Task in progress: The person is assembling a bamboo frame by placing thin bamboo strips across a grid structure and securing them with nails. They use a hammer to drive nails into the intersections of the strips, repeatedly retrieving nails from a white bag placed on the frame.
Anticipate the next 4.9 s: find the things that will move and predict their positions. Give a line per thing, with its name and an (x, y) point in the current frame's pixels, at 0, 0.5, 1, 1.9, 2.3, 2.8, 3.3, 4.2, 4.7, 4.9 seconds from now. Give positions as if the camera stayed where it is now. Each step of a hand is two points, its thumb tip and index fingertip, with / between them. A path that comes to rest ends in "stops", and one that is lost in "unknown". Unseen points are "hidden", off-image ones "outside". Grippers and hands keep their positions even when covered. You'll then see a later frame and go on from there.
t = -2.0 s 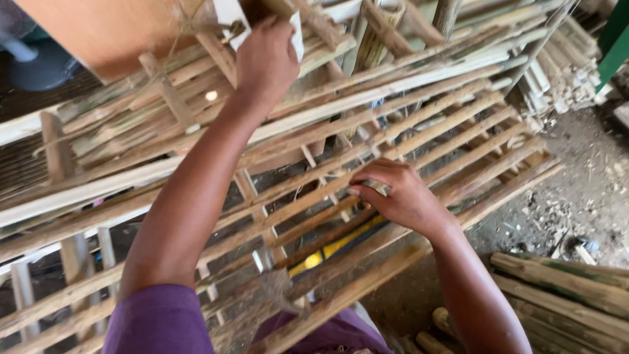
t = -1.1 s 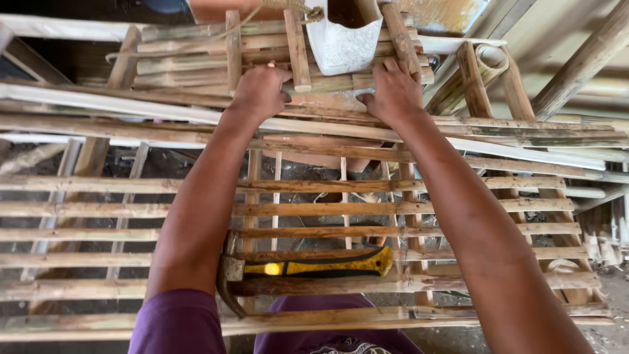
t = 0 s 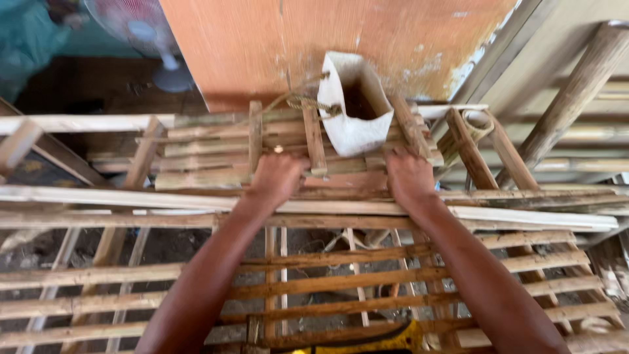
yellow and black claw hammer: (344, 347) (344, 347) (344, 347) (344, 347) (344, 347) (344, 347) (344, 347) (344, 347) (344, 347) outside
small slatted bamboo panel: (290, 148) (272, 149) stops
white plastic nail container: (355, 108) (336, 124) stops
long tan bamboo strip: (290, 221) (290, 221) (290, 221) (290, 221) (290, 221) (290, 221) (290, 221) (290, 221) (290, 221) (262, 260)
long greenish bamboo strip: hidden hidden hidden hidden hidden hidden (422, 198) (241, 202) (229, 190) (283, 199)
left hand: (302, 179)/(302, 172) (369, 98)/(373, 99) (368, 109)/(366, 107) (366, 95)/(370, 96) (363, 99)/(359, 94) (360, 90)/(361, 87) (411, 195)/(419, 189) (316, 200)/(312, 193) (303, 218)/(305, 220) (338, 223)/(337, 220)
right hand: (394, 170)/(390, 165) (392, 153)/(393, 148) (395, 148)/(391, 145) (461, 179)/(454, 177) (412, 162)/(405, 160) (414, 131)/(405, 129) (482, 222)/(476, 216) (454, 235)/(444, 213) (367, 341)/(359, 316) outside/(319, 339)

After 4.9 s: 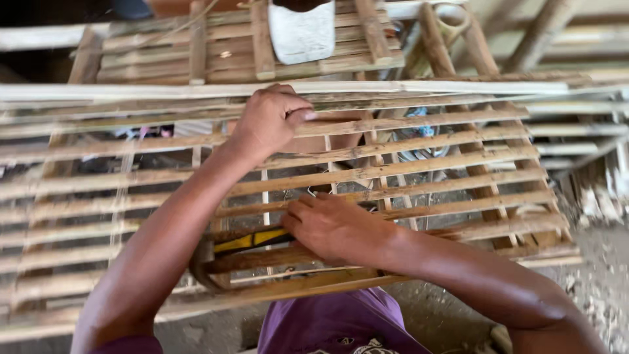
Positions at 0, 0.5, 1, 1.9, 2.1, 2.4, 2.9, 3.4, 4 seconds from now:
yellow and black claw hammer: (263, 237) (519, 122) (599, 77) (600, 76) outside outside outside outside outside
long tan bamboo strip: (226, 140) (347, 117) (444, 111) (476, 102) (545, 92) (586, 94) (605, 86) (573, 92) (567, 98)
left hand: (310, 113)/(309, 111) (416, 89)/(422, 87) (431, 114)/(441, 109) (560, 93)/(566, 88) (566, 95)/(567, 91) (561, 101)/(563, 100) (566, 102)/(562, 102) (554, 107)/(550, 106) (535, 122)/(544, 110)
right hand: (305, 235)/(288, 218) (519, 148)/(538, 146) (555, 110)/(558, 115) (573, 110)/(567, 111) outside outside outside outside outside

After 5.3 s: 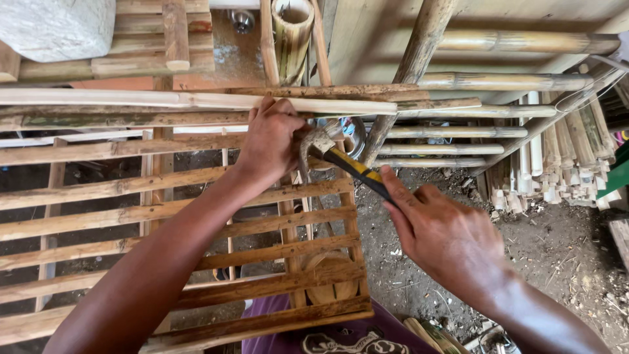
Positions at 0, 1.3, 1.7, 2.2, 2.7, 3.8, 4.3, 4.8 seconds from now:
yellow and black claw hammer: (356, 169) (401, 152) (386, 153) (430, 134) (381, 147) (153, 46) (182, 80) (305, 51)
long tan bamboo strip: (128, 148) (130, 153) (129, 150) (127, 148) (124, 152) (43, 149) stops
left hand: (313, 142)/(313, 132) (317, 141)/(309, 136) (320, 142)/(312, 133) (317, 138)/(310, 137) (318, 141)/(309, 136) outside outside (163, 55)/(155, 55)
right hand: (388, 215)/(380, 172) (432, 197)/(428, 161) (417, 200)/(413, 165) (456, 184)/(451, 144) (411, 180)/(397, 158) (188, 93)/(193, 123) (197, 127)/(196, 146) (295, 141)/(281, 132)

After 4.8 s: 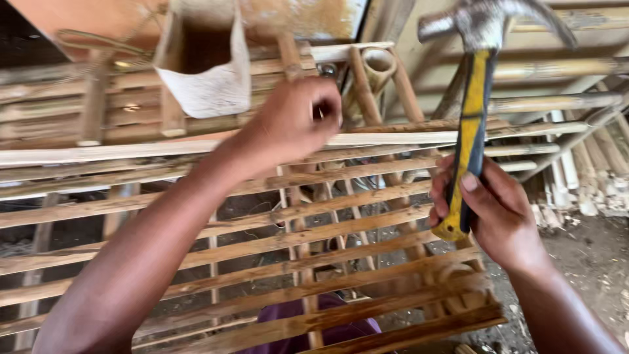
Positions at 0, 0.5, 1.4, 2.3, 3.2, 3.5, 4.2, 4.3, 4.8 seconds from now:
yellow and black claw hammer: (473, 116) (399, 153) (345, 96) (438, 179) (442, 185) (459, 177) (429, 179) (440, 155) (320, 131)
left hand: (334, 123)/(330, 123) (281, 72)/(285, 47) (223, 44)/(202, 36) (380, 166)/(377, 164) (341, 179)/(345, 173) (345, 179)/(346, 180) (344, 178)/(348, 179) (346, 174)/(346, 178) (236, 59)/(237, 57)
right hand: (468, 182)/(442, 175) (425, 194)/(408, 197) (366, 142)/(354, 148) (478, 218)/(470, 229) (481, 220)/(476, 233) (470, 203)/(464, 217) (472, 195)/(472, 200) (469, 194)/(471, 204) (337, 155)/(325, 177)

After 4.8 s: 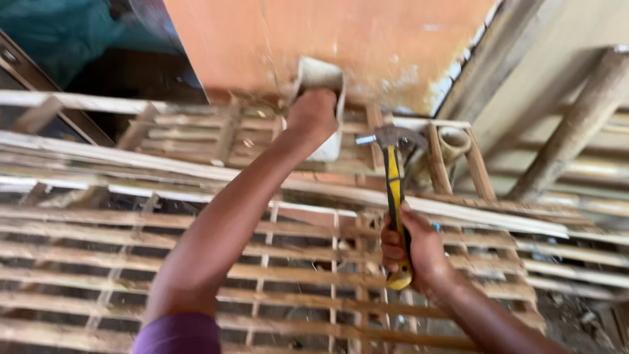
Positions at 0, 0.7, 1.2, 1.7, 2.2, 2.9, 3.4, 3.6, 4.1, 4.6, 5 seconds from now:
yellow and black claw hammer: (394, 182) (375, 186) (407, 219) (416, 233) (424, 225) (417, 247) (494, 186) (405, 234) (443, 207) (370, 176) (372, 185)
left hand: (330, 112)/(331, 111) (319, 103)/(322, 99) (332, 199)/(332, 202) (355, 213)/(358, 210) (355, 226)/(355, 222) (334, 237)/(340, 225) (334, 231)/(338, 218) (336, 230)/(338, 220) (333, 226)/(340, 221) (321, 105)/(330, 103) (335, 122)/(336, 119)
right hand: (406, 207)/(391, 224) (385, 208)/(374, 227) (433, 257)/(436, 273) (445, 266)/(456, 290) (456, 268)/(453, 277) (454, 278)/(464, 292) (471, 248)/(463, 251) (453, 262)/(457, 265) (476, 252)/(479, 273) (388, 205)/(375, 226) (383, 213)/(369, 233)

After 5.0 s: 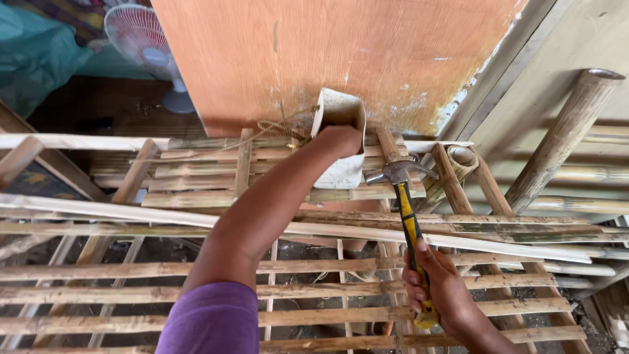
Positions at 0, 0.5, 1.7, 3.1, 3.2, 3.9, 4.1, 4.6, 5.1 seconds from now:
yellow and black claw hammer: (407, 216) (402, 216) (295, 256) (344, 211) (427, 243) (323, 239) (358, 218) (394, 219) (389, 219)
left hand: (348, 150)/(347, 147) (337, 125)/(339, 117) (232, 257)/(232, 253) (218, 262)/(222, 261) (220, 265)/(223, 261) (230, 253)/(227, 254) (279, 203)/(281, 196) (352, 138)/(354, 127) (345, 153)/(348, 152)
right hand: (424, 244)/(410, 265) (414, 240)/(403, 259) (307, 302)/(316, 312) (343, 285)/(350, 294) (335, 289)/(347, 299) (342, 273)/(343, 291) (375, 254)/(364, 273) (404, 244)/(387, 262) (398, 240)/(383, 258)

